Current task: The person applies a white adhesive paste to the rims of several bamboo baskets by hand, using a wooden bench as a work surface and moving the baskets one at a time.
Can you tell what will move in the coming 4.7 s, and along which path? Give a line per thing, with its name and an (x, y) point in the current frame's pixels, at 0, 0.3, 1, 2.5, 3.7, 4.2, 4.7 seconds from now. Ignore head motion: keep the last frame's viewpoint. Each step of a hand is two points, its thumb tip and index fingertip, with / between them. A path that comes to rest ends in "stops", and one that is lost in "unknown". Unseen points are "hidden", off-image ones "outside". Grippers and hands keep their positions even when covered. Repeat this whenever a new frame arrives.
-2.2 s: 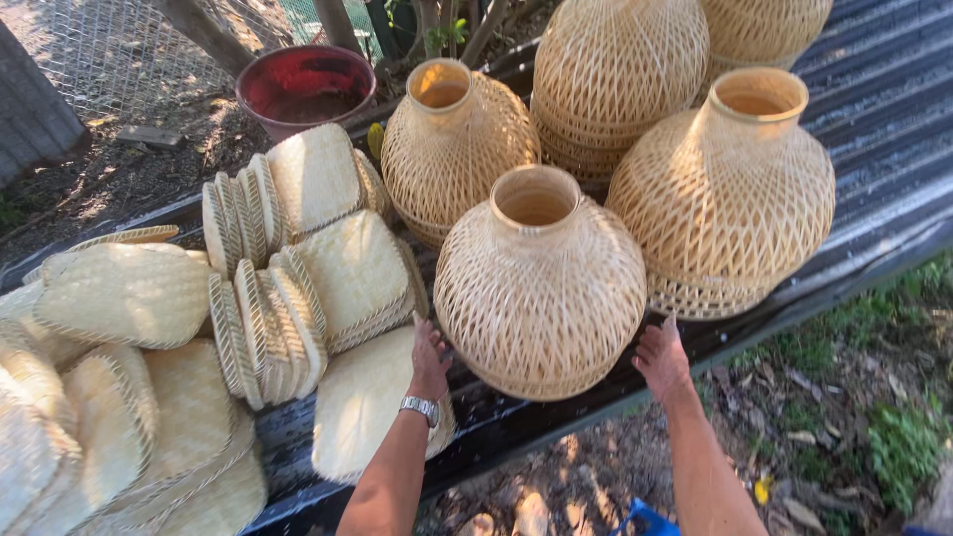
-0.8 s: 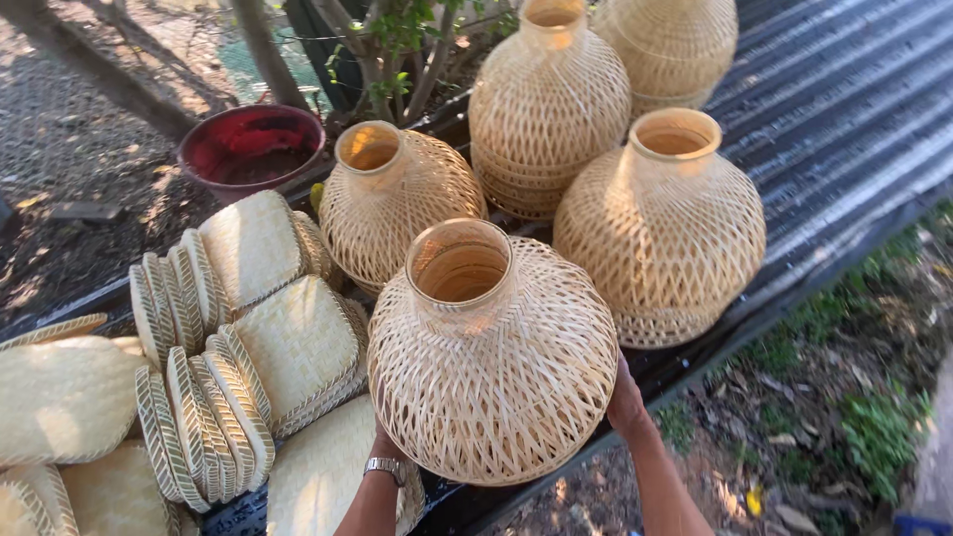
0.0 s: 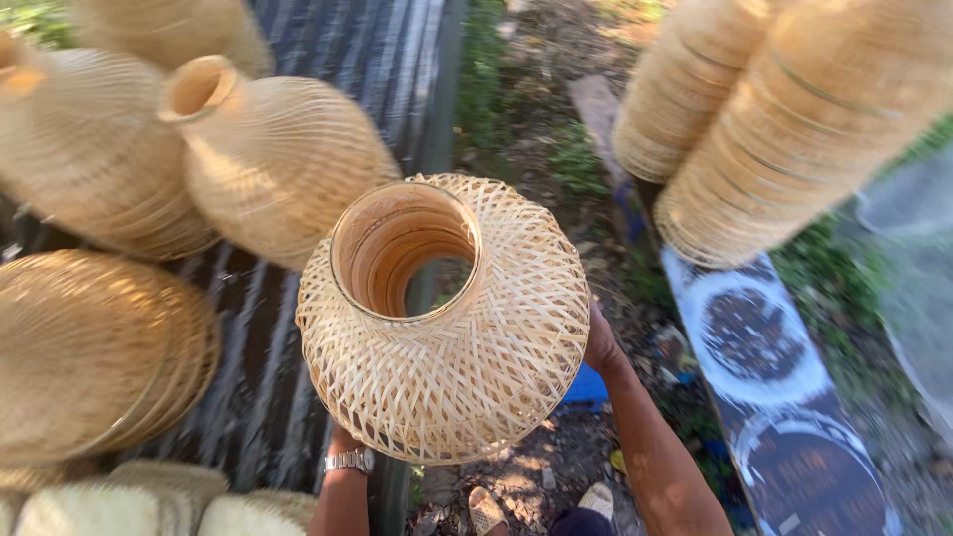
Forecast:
stack of woven bamboo baskets: (444, 325) (564, 338) outside outside outside outside outside
left hand: (341, 362)/(371, 345) (444, 342)/(480, 334) (753, 425)/(762, 403) outside (836, 485)/(836, 496) (838, 484)/(840, 492) (795, 443)/(808, 443)
right hand: (562, 316)/(559, 283) (705, 360)/(682, 341) (845, 486)/(821, 456) outside outside outside outside

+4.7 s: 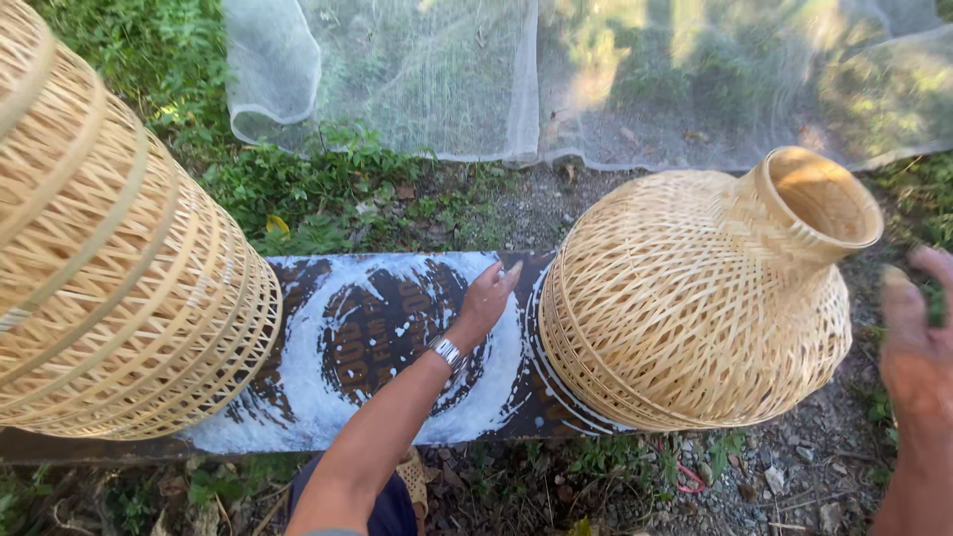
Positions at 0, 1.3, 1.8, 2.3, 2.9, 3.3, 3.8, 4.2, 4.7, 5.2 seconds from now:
single woven bamboo basket: hidden (552, 189) (362, 295) (352, 332) (378, 302) (365, 318) (368, 326) (381, 317) (389, 313) (389, 313)
left hand: (513, 280)/(510, 265) (340, 262)/(334, 252) (281, 273)/(256, 253) (390, 312)/(380, 272) (354, 255)/(344, 246) (359, 258)/(352, 247) (374, 266)/(369, 254) (402, 285)/(396, 274) (421, 292)/(416, 282) (422, 293)/(418, 279)
right hand: (876, 292)/(905, 273) (598, 162)/(594, 133) (415, 269)/(416, 253) (419, 338)/(418, 317) (445, 400)/(469, 369) (457, 400)/(494, 369) (395, 414)/(415, 366) (413, 404)/(428, 370) (426, 396)/(435, 367) (427, 395)/(439, 368)

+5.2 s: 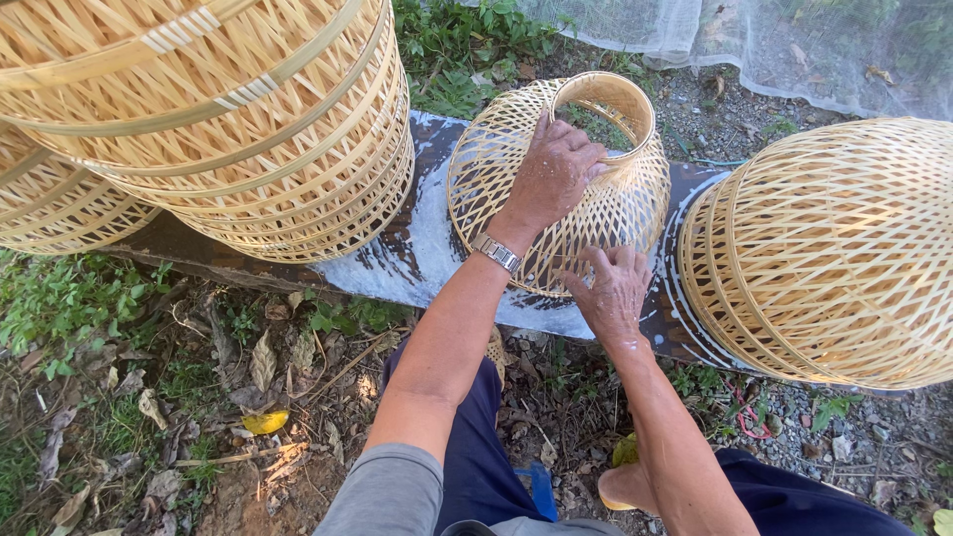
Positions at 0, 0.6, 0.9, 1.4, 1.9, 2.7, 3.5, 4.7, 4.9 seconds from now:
single woven bamboo basket: (560, 185) (555, 186) (548, 189) (543, 188) (544, 188) (541, 191) (553, 198) stops
right hand: (564, 280)/(585, 256) (594, 301)/(614, 284) (590, 304)/(609, 286) (568, 280)/(588, 254) (565, 290)/(585, 269) (521, 300)/(534, 268) (559, 340)/(568, 314) (522, 329)/(527, 278) (547, 350)/(557, 303)

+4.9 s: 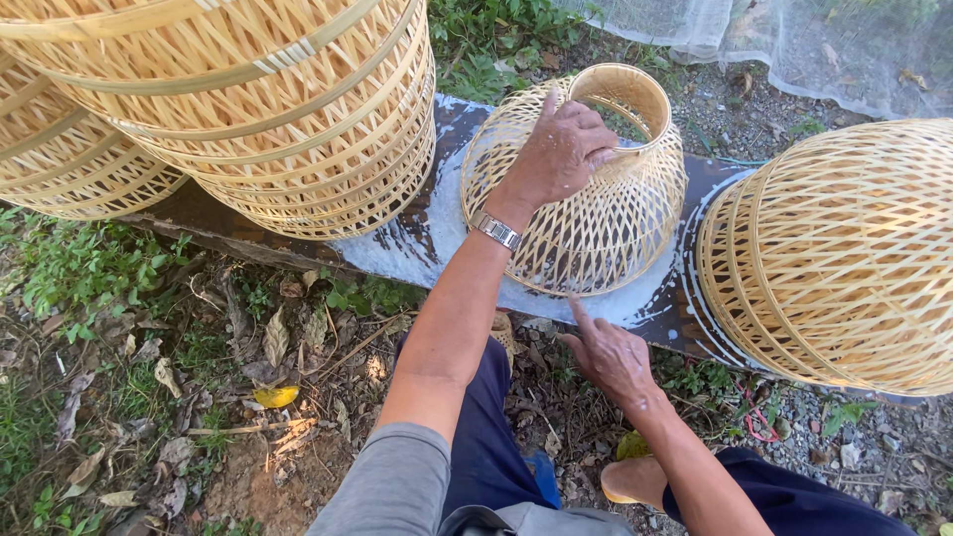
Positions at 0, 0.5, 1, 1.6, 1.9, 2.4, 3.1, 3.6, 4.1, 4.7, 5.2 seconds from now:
left hand: (614, 164)/(617, 144) (614, 159)/(623, 138) (618, 161)/(615, 151) (621, 161)/(623, 148) (619, 158)/(618, 143) (614, 153)/(613, 142) (609, 158)/(613, 143) (614, 148)/(611, 140) (614, 149)/(611, 145) (597, 148)/(600, 135) (599, 147)/(597, 140)
right hand: (560, 340)/(573, 293) (595, 325)/(613, 298) (571, 277)/(590, 248) (569, 291)/(587, 259) (583, 287)/(604, 258) (567, 269)/(589, 244) (560, 316)/(572, 293) (588, 290)/(606, 264) (572, 270)/(590, 246) (610, 274)/(613, 264) (605, 248)/(599, 247)

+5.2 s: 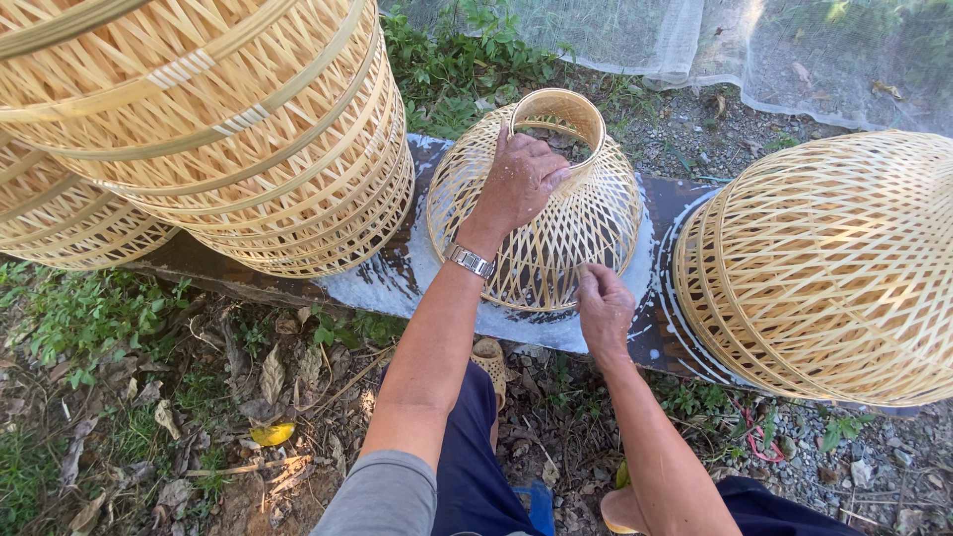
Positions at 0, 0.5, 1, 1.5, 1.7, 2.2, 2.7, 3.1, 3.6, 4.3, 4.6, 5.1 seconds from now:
right hand: (585, 271)/(579, 271) (572, 295)/(589, 269) (557, 283)/(573, 259) (561, 293)/(555, 298) (557, 368)/(559, 374) (589, 334)/(601, 316) (554, 291)/(573, 261) (555, 292)/(567, 264) (554, 293)/(568, 269) (533, 274)/(559, 274) (517, 284)/(534, 270) (519, 332)/(512, 336)

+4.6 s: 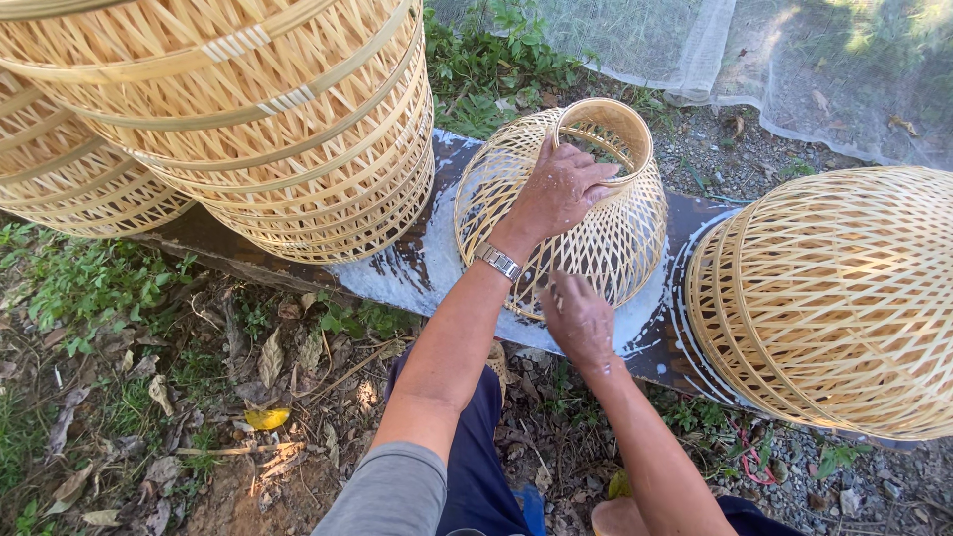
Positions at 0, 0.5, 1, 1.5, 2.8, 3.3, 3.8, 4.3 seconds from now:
single woven bamboo basket: (561, 211) (560, 213) (555, 216) (550, 217) (610, 200) (609, 200) (608, 201) (606, 214)
left hand: (606, 191)/(610, 173) (601, 194)/(607, 183) (583, 178)/(589, 151) (580, 185)/(581, 171) (547, 133)/(541, 113) (540, 130)/(533, 114) (540, 132)/(533, 116) (554, 153)/(548, 123)
right hand: (536, 289)/(554, 276) (530, 337)/(523, 340) (508, 271)/(521, 260) (509, 267)/(504, 246) (699, 298)/(648, 246) (693, 279)/(642, 233) (695, 280)/(639, 225) (685, 291)/(673, 257)

